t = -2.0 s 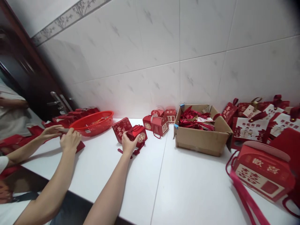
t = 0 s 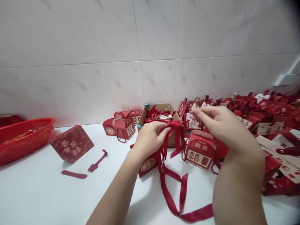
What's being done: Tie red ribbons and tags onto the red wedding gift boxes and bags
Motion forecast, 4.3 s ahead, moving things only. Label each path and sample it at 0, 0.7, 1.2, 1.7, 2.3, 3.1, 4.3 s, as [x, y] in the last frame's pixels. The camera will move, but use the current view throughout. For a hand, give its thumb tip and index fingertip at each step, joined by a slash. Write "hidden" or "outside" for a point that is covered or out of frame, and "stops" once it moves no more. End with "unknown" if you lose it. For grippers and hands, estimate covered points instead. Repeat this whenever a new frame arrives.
red satin ribbon: [176, 133] [169, 135] [239, 118] [235, 142] [157, 133] [152, 140] [154, 147]
left hand: [170, 128]/[169, 135] [170, 121]/[170, 123] [169, 129]/[163, 123] [143, 152]/[141, 138] [155, 140]/[152, 144] [151, 139]/[154, 140] [144, 154]/[146, 148]
right hand: [192, 111]/[193, 123] [176, 139]/[183, 144] [273, 98]/[260, 103] [262, 96]/[245, 84] [161, 128]/[155, 126] [153, 136]/[151, 141] [155, 145]/[162, 148]

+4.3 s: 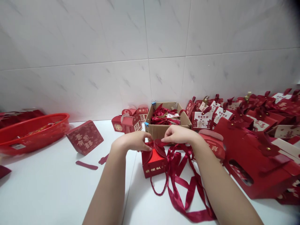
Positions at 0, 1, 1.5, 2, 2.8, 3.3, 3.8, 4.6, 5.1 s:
small red gift box with cord handle: [154, 159] [155, 159] [157, 158] [159, 158] [161, 159] [162, 155] [162, 156] stops
red satin ribbon: [162, 143] [160, 143] [168, 128] [183, 121] [161, 143] [157, 142] [155, 141] [155, 142] [154, 136]
left hand: [152, 150]/[153, 144] [159, 142]/[158, 145] [157, 135]/[155, 131] unknown
right hand: [162, 142]/[169, 144] [161, 144]/[166, 142] [168, 121]/[167, 130] [181, 103]/[179, 99] [162, 140]/[165, 145] [158, 140]/[160, 143] [159, 140]/[160, 144] [160, 141]/[161, 146] [160, 140]/[159, 142]

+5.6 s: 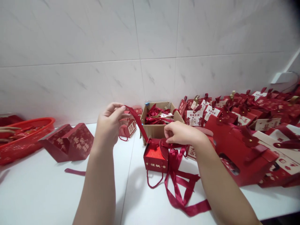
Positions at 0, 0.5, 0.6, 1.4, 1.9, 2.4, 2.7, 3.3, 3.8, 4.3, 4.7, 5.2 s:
small red gift box with cord handle: [157, 156] [156, 156] [156, 156] [156, 156] [156, 156] [157, 156] [156, 156] [155, 157] [154, 158] [150, 161] [151, 162] [150, 167]
red satin ribbon: [140, 125] [150, 149] [150, 149] [154, 142] [155, 140] [156, 143] [155, 141] [153, 141] [150, 142] [147, 143] [149, 146] [150, 151]
left hand: [128, 109]/[124, 109] [142, 131]/[142, 127] [145, 147]/[147, 140] [141, 139]/[142, 138] [133, 141]/[132, 140] [129, 146]/[129, 143] [126, 135]/[130, 132] [120, 122]/[119, 121] [118, 117]/[130, 107] [126, 111]/[129, 113] [127, 106]/[131, 110] [121, 103]/[121, 102]
right hand: [171, 142]/[170, 141] [171, 154]/[174, 149] [170, 149]/[172, 148] [167, 140]/[174, 141] [173, 140]/[180, 140] [171, 144]/[180, 143] [173, 134]/[180, 135] [175, 123]/[176, 125] [179, 123]/[171, 118] [174, 123]/[167, 118] [174, 115]/[174, 119] [184, 105]/[184, 104]

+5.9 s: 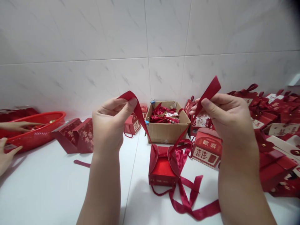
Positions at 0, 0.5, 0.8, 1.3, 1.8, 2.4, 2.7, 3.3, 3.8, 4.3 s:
small red gift box with cord handle: [164, 166] [163, 169] [164, 170] [164, 172] stops
red satin ribbon: [161, 151] [162, 156] [163, 157] [163, 160] [164, 161] [173, 119] [173, 119] [169, 130] [166, 122] [160, 118]
left hand: [134, 101]/[130, 102] [142, 101]/[142, 102] [140, 100]/[140, 101] [138, 101]/[134, 100] [143, 101]/[142, 104] [175, 121]/[172, 125] [173, 119]/[170, 124] [169, 125]/[166, 134] [159, 123]/[169, 121] [160, 121]/[158, 113]
right hand: [200, 99]/[200, 104] [192, 104]/[193, 103] [193, 103]/[194, 102] [196, 103]/[200, 99] [192, 103]/[192, 102] [176, 119]/[167, 113] [172, 117]/[166, 123] [178, 131]/[172, 138] [174, 125]/[185, 135] [167, 118]/[165, 126]

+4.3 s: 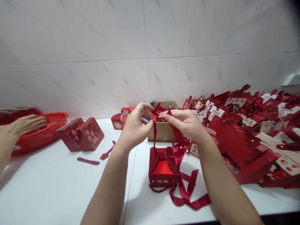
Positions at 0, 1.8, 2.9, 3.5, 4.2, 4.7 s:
red satin ribbon: [158, 117] [161, 158] [162, 158] [163, 158] [163, 161] [168, 158]
left hand: [158, 119]/[156, 112] [104, 163]/[98, 159] [161, 165]/[160, 154] [155, 157]/[145, 169] [150, 159]/[147, 169] [153, 161]/[146, 162]
right hand: [164, 117]/[162, 124] [230, 170]/[236, 175] [165, 171]/[160, 148] [174, 157]/[179, 167] [177, 162]/[182, 169] [179, 158]/[173, 153]

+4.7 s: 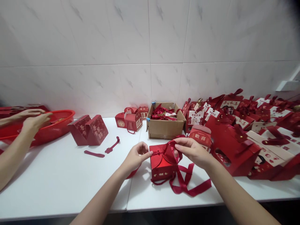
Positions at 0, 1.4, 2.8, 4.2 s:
small red gift box with cord handle: [163, 162] [162, 164] [162, 168] [163, 169]
left hand: [154, 152]/[148, 153] [151, 153]/[145, 157] [163, 153]/[158, 154] [162, 155]/[158, 154]
right hand: [175, 147]/[171, 144] [165, 148]/[164, 152] [164, 151]/[162, 152] [166, 154]/[162, 153]

